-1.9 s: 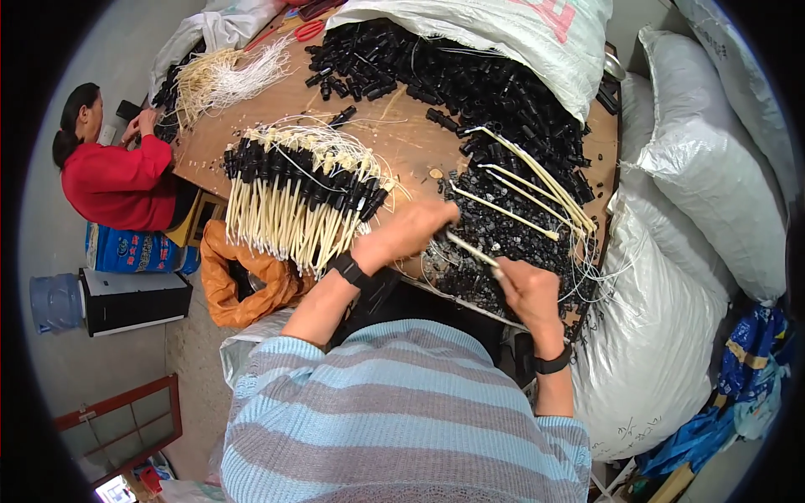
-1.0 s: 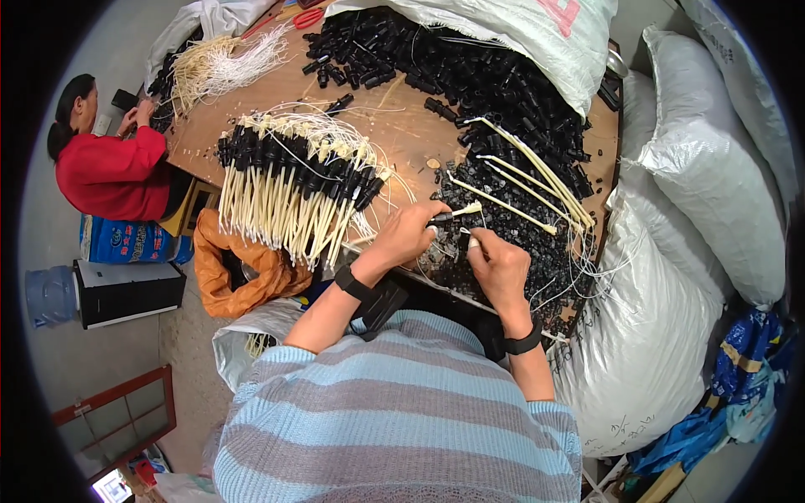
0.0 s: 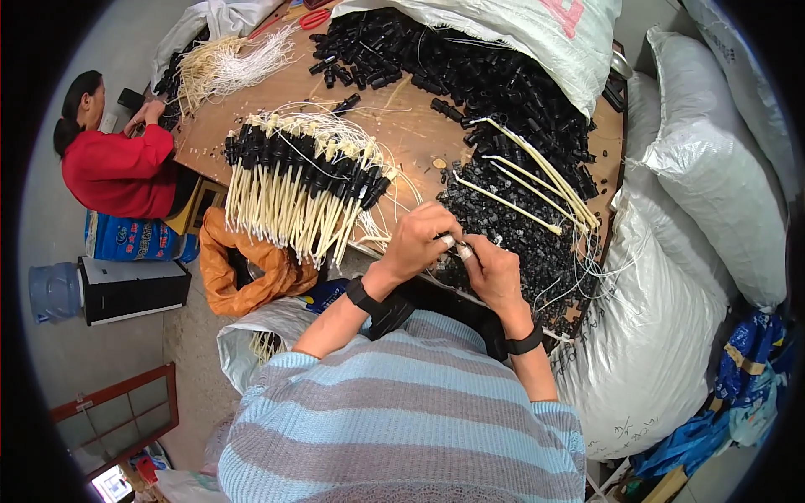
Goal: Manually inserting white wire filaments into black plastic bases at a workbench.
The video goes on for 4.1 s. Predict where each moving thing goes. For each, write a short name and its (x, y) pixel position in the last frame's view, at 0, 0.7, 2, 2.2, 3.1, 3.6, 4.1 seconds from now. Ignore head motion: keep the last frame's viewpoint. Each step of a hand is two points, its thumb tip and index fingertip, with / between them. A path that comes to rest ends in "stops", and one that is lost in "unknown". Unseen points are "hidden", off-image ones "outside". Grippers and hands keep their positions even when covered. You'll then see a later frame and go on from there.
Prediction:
cream plastic stick with white wire: (438, 244) (454, 237) (446, 244) (435, 238) hidden hidden hidden
cream plastic stick with white wire: (508, 205) (508, 205) (508, 205) (508, 205) (502, 202) (508, 198) (488, 245)
black plastic base: (447, 109) (447, 109) (447, 109) (447, 109) (445, 108) (443, 162) (479, 245)
left hand: (450, 240)/(457, 234) (435, 180)/(438, 169) (463, 254)/(481, 235) (455, 249)/(468, 230) (448, 129)/(451, 107) (435, 168)/(444, 147) (468, 241)/(477, 223)
right hand: (464, 249)/(464, 240) (485, 240)/(480, 233) (499, 243)/(491, 230) (480, 251)/(479, 236) (511, 224)/(515, 212) (525, 229)/(526, 210) (491, 245)/(493, 224)

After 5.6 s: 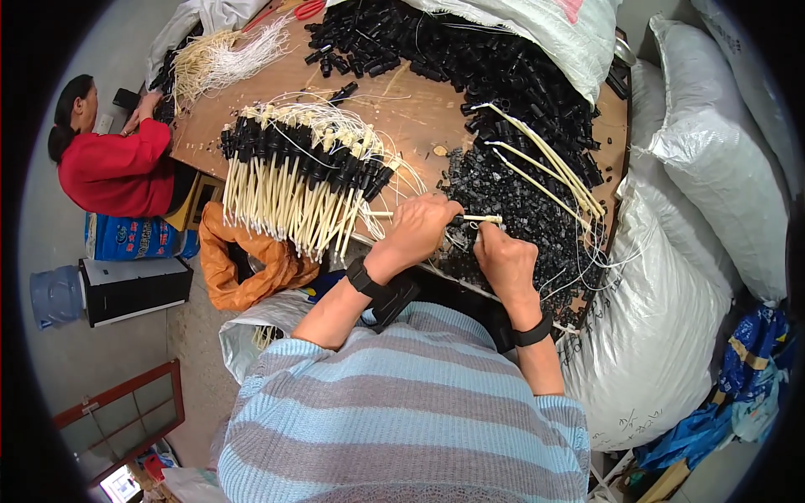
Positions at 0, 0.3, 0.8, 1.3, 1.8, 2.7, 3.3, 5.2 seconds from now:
cream plastic stick with white wire: (436, 216) (437, 223) (448, 232) (457, 246) (459, 239) (449, 237) (456, 245) hidden
black plastic base: (454, 219) (462, 230) (469, 235) (469, 243) (472, 235) (471, 241) (475, 246) hidden
left hand: (437, 220)/(456, 209) (442, 224)/(458, 217) (452, 226)/(464, 223) (434, 195)/(442, 180) (465, 210)/(470, 203) (453, 221)/(462, 216) (455, 224)/(468, 218) (247, 135)/(239, 120)
right hand: (483, 236)/(483, 233) (481, 236)/(483, 243) (470, 239)/(470, 225) (477, 239)/(476, 236) (485, 231)/(483, 231) (474, 242)/(474, 233) (472, 248)/(471, 238) (400, 197)/(395, 178)

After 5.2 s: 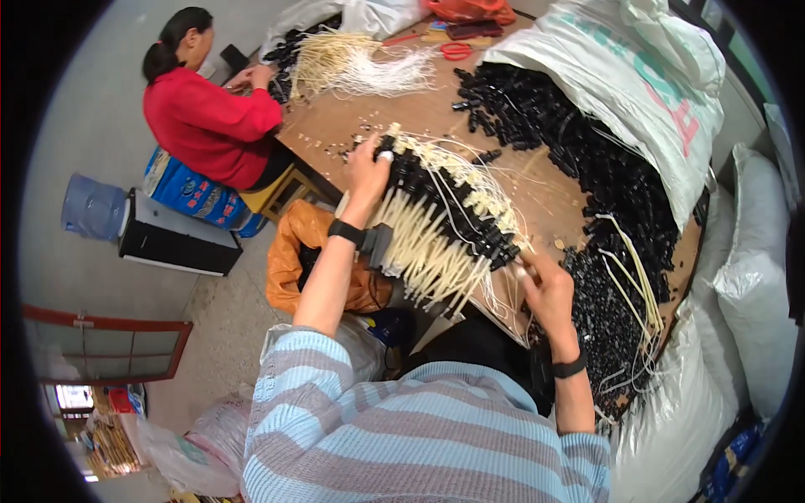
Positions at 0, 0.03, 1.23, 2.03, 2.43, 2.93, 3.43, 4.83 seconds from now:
cream plastic stick with white wire: (625, 296) (625, 296) (625, 296) (627, 304) (625, 302) (595, 316) (597, 327) (546, 295)
black plastic base: hidden hidden hidden (576, 240) (567, 249) (565, 272) (574, 312) (553, 297)
left hand: (385, 156)/(381, 137) (384, 155)/(380, 135) (465, 270)/(483, 257) (545, 230)/(569, 228) (562, 245)/(576, 245) (552, 269)/(573, 262) (568, 317)/(591, 305) (539, 301)/(558, 291)
right hand: (523, 277)/(524, 259) (524, 269)/(526, 253) (528, 241)/(532, 225) (625, 324)/(633, 315) (633, 320)/(638, 316) (597, 331)/(598, 318) (610, 329)/(630, 302) (580, 322)/(581, 313)

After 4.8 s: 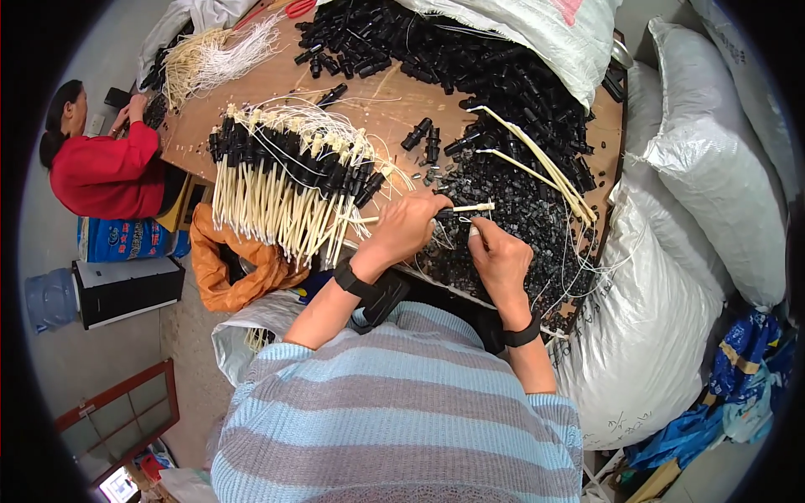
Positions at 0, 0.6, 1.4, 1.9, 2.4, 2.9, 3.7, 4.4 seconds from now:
cream plastic stick with white wire: (425, 214) (428, 227) (429, 245) (426, 244) (444, 236) (446, 241) (419, 241) hidden
black plastic base: (443, 213) (448, 230) (444, 245) (442, 244) (459, 239) (462, 242) (462, 239) hidden
left hand: (424, 222)/(443, 204) (440, 241)/(462, 218) (425, 229)/(442, 205) (431, 238)/(447, 216) (418, 183)/(432, 164) (454, 225)/(459, 209) (446, 240)/(460, 227) (409, 151)/(423, 133)
right hand: (476, 231)/(474, 221) (459, 241)/(460, 232) (456, 240)/(453, 233) (447, 242)/(447, 237) (471, 232)/(470, 231) (466, 230)/(465, 227) (461, 243)/(469, 233) (540, 196)/(546, 187)

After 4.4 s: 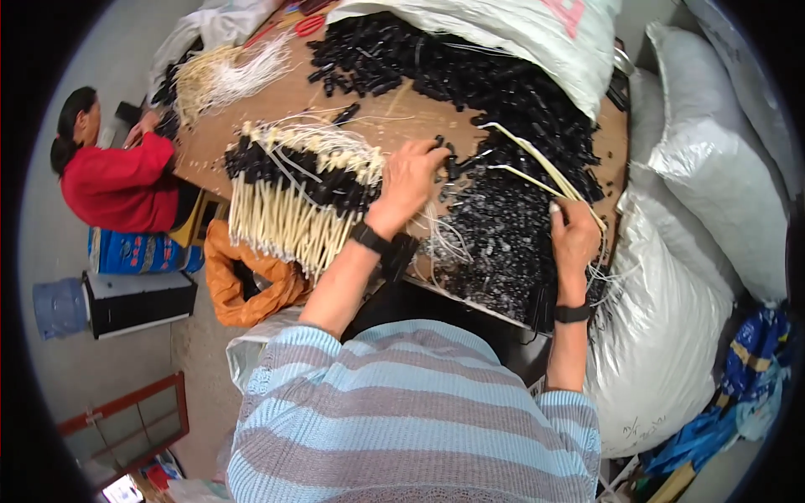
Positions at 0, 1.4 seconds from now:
cream plastic stick with white wire: (547, 189) (450, 218)
black plastic base: (434, 146) (459, 214)
left hand: (427, 168)/(439, 151) (451, 221)/(461, 219)
right hand: (553, 209)/(558, 201) (489, 260)/(490, 251)

